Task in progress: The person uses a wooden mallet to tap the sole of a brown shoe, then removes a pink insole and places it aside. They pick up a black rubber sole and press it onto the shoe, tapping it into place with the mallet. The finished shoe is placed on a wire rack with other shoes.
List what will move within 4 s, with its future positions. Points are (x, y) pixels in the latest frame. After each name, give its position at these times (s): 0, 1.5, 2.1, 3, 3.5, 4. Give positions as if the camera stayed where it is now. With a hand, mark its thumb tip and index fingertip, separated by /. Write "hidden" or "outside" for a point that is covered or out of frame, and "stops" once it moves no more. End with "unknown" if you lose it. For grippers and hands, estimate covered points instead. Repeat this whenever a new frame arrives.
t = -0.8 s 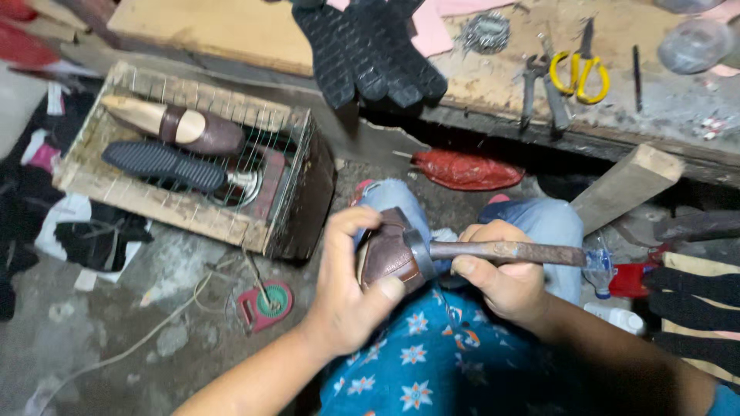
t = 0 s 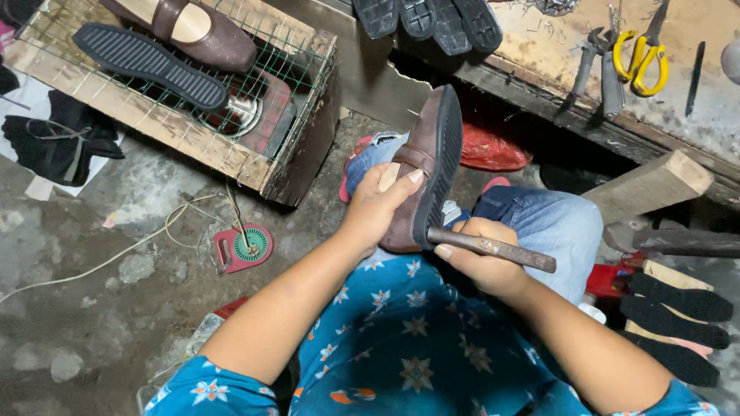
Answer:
brown strap shoe with black sole: (425, 171) (419, 163) (419, 156) (403, 219) (406, 225) (407, 216)
rusty metal bar tool: (491, 248) (488, 219) (490, 205) (499, 256) (484, 252) (466, 187)
left hand: (414, 177)/(411, 168) (410, 178)/(385, 147) (418, 172)/(383, 132) (374, 118)/(405, 136) (391, 125)/(415, 146) (404, 120)/(415, 143)
right hand: (441, 251)/(458, 255) (445, 211)/(455, 217) (452, 193)/(460, 197) (453, 258)/(452, 253) (437, 258)/(458, 261) (430, 227)/(436, 220)

